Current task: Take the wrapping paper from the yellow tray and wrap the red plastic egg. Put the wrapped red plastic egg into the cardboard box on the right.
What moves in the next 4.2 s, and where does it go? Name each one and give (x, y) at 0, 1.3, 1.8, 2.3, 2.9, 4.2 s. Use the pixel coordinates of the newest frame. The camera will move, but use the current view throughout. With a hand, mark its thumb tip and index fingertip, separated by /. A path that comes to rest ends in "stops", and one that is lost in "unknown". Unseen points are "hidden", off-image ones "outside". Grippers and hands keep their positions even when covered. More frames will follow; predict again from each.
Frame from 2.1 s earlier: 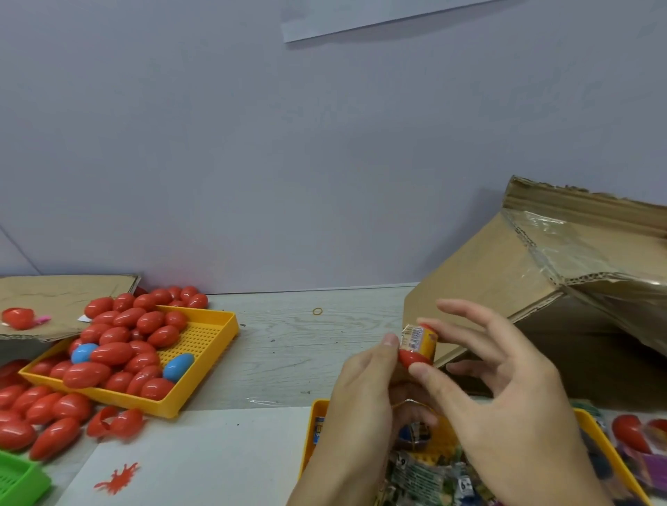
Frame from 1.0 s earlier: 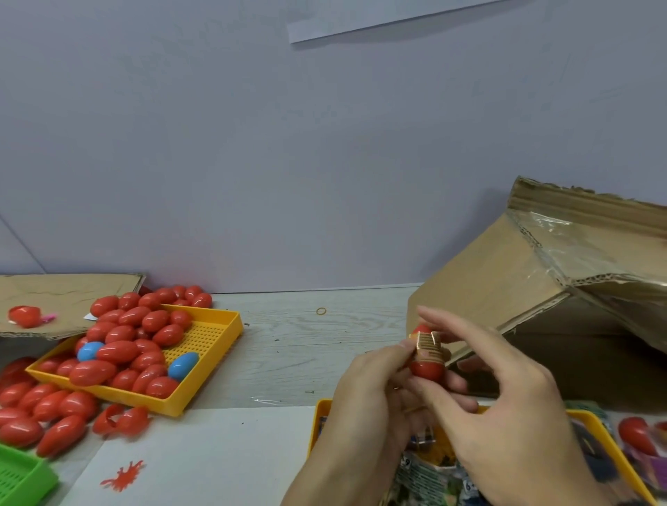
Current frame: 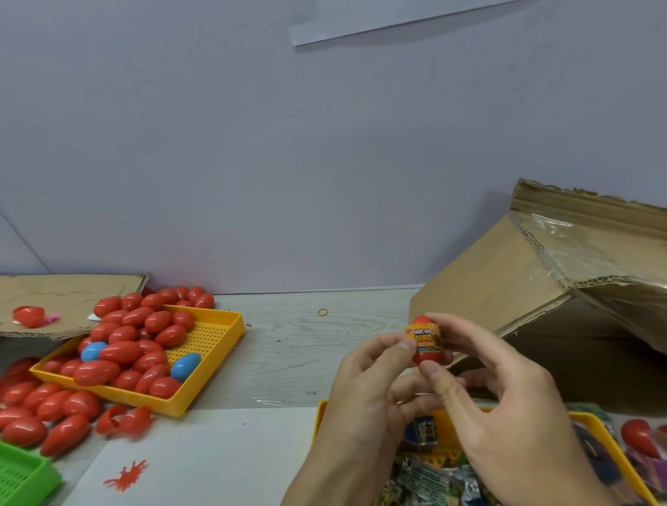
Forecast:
red plastic egg: (204, 303) hidden hidden hidden (402, 327) (315, 363)
left hand: (426, 349)/(426, 340) (311, 291)/(299, 287) (214, 298)/(208, 297) (218, 291)/(215, 284) (378, 308)/(381, 352) (343, 336)/(350, 340)
right hand: (419, 372)/(416, 324) (410, 393)/(399, 394) unknown

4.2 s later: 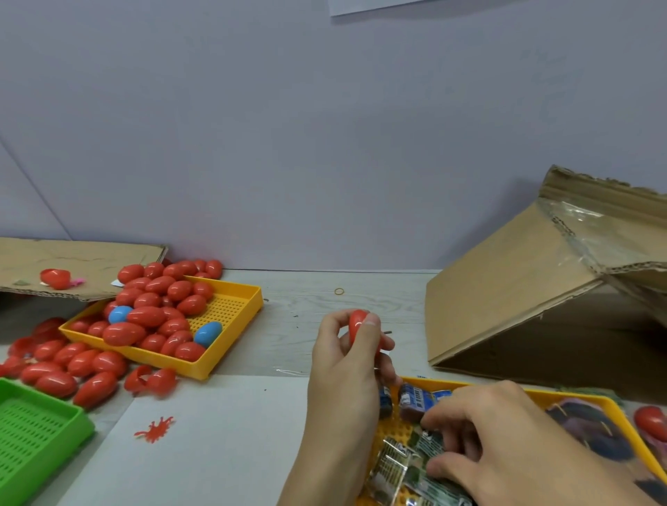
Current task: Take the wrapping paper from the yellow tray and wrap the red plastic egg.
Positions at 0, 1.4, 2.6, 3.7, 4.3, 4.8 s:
red plastic egg: (360, 326) (379, 338) (397, 361) (386, 360) (392, 362) (396, 364)
green wrapper sleeve: hidden hidden (467, 363) (443, 353) (443, 357) (443, 367)
pink wrapper sleeve: hidden (458, 391) (431, 412) stops
left hand: (369, 311)/(375, 314) (397, 332)/(412, 333) (457, 353)/(444, 358) (433, 347)/(425, 364) (437, 352)/(436, 371) (437, 358)/(440, 355)
right hand: (405, 454)/(400, 428) (443, 376)/(442, 363) (470, 348)/(451, 324) (468, 346)/(441, 332) (469, 355)/(445, 336) (456, 348)/(434, 341)

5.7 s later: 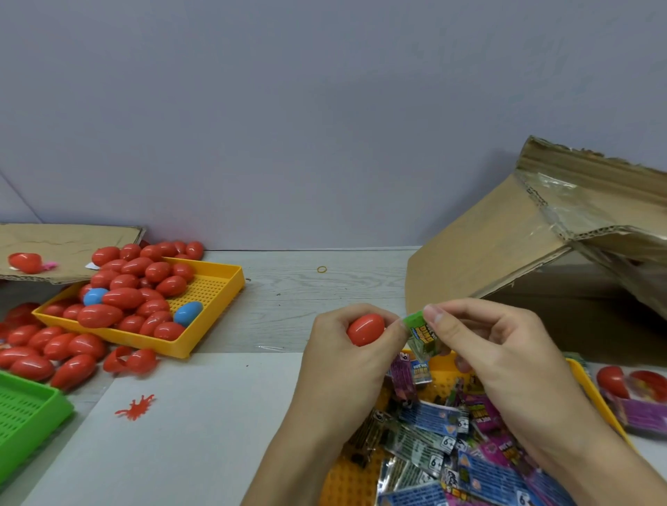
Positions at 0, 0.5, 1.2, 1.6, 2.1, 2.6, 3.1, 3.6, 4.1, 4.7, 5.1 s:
red plastic egg: (366, 330) (382, 318) (397, 326) (394, 333) (396, 320) (402, 328) (405, 327) (407, 330) (399, 318) (402, 321) (403, 313)
green wrapper sleeve: (421, 332) (443, 310) (428, 312) (414, 309) (422, 311) (430, 317) (429, 316) (425, 321) (414, 308) (413, 311) (414, 303)
left hand: (414, 318)/(413, 333) (381, 311)/(396, 311) (394, 310)/(395, 325) (415, 305)/(407, 326) (419, 309)/(422, 326) (437, 320)/(433, 331) (428, 328)/(411, 321) (433, 329)/(418, 322) (413, 309)/(412, 308) (420, 310)/(424, 315) (423, 294)/(424, 332)
right hand: (437, 313)/(412, 309) (460, 287)/(447, 281) (448, 299)/(431, 287) (434, 319)/(416, 294) (441, 312)/(425, 301) (446, 309)/(427, 293) (446, 312)/(428, 292) (441, 317)/(424, 296) (418, 327)/(418, 287) (394, 361)/(401, 283) (398, 356)/(415, 276)

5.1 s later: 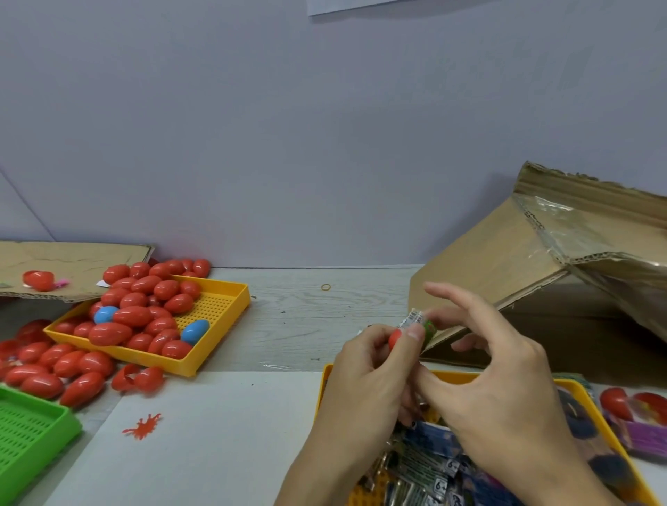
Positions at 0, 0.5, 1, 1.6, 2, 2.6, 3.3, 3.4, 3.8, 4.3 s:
red plastic egg: (406, 335) (407, 341) (400, 336) (395, 336) (401, 333) (412, 342) (406, 337) (406, 336) (412, 337) (390, 320)
green wrapper sleeve: (417, 326) (411, 333) (402, 327) (397, 327) (404, 325) (414, 334) (408, 330) (409, 330) (413, 332) (390, 316)
left hand: (426, 317)/(427, 353) (398, 319)/(433, 350) (414, 323)/(430, 347) (419, 316)/(428, 350) (430, 326)/(434, 360) (410, 312)/(435, 338) (391, 306)/(438, 352) (396, 310)/(445, 357) (400, 314)/(430, 337) (380, 313)/(422, 317)
right hand: (402, 377)/(417, 299) (395, 376)/(409, 300) (396, 374)/(415, 293) (395, 371)/(411, 298) (400, 369)/(414, 288) (396, 371)/(415, 285) (396, 375)/(405, 294) (397, 374)/(403, 305) (398, 361)/(404, 295) (456, 327)/(431, 292)

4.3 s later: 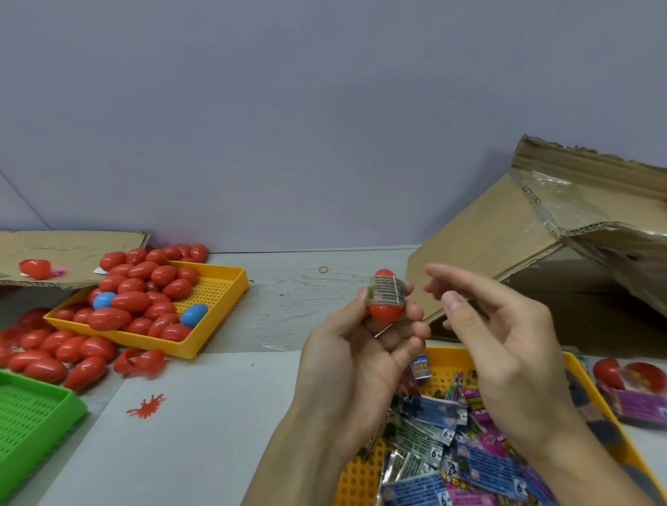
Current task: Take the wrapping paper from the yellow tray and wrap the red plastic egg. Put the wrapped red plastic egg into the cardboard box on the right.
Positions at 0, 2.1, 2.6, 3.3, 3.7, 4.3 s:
red plastic egg: (198, 254) hidden hidden (364, 231) (332, 269) (358, 306)
pink wrapper sleeve: (409, 380) (409, 380) (409, 380) (402, 374) (419, 337) (432, 303)
right hand: (451, 301)/(426, 268) (427, 322)/(407, 315) (437, 310)/(419, 303) (378, 402)/(378, 315) (423, 330)/(411, 294) (449, 299)/(453, 270)

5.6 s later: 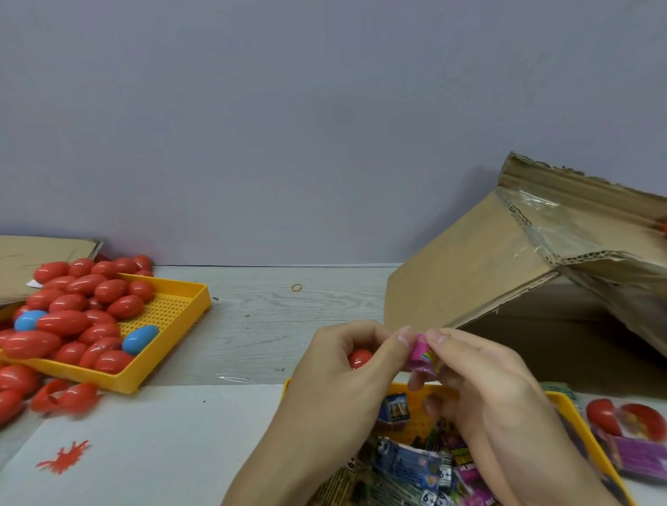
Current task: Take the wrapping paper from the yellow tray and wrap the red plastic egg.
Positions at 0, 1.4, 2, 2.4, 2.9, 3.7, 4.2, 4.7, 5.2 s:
red plastic egg: (361, 359) (348, 355) (342, 351) (339, 348) (348, 356) (339, 317) (331, 316) (343, 309) (323, 316)
pink wrapper sleeve: (421, 355) (415, 339) (410, 343) stops
left hand: (421, 321)/(427, 372) (418, 329)/(413, 340) (402, 324)/(399, 327) (394, 316)/(393, 323) (359, 304)/(380, 322) (338, 293)/(351, 296) (332, 293)/(365, 307) (338, 295)/(371, 293) (320, 298)/(342, 316)
right hand: (431, 341)/(391, 353) (434, 330)/(408, 340) (419, 334)/(409, 330) (422, 339)/(393, 324) (425, 336)/(401, 331) (414, 330)/(410, 335) (414, 329)/(409, 339) stops

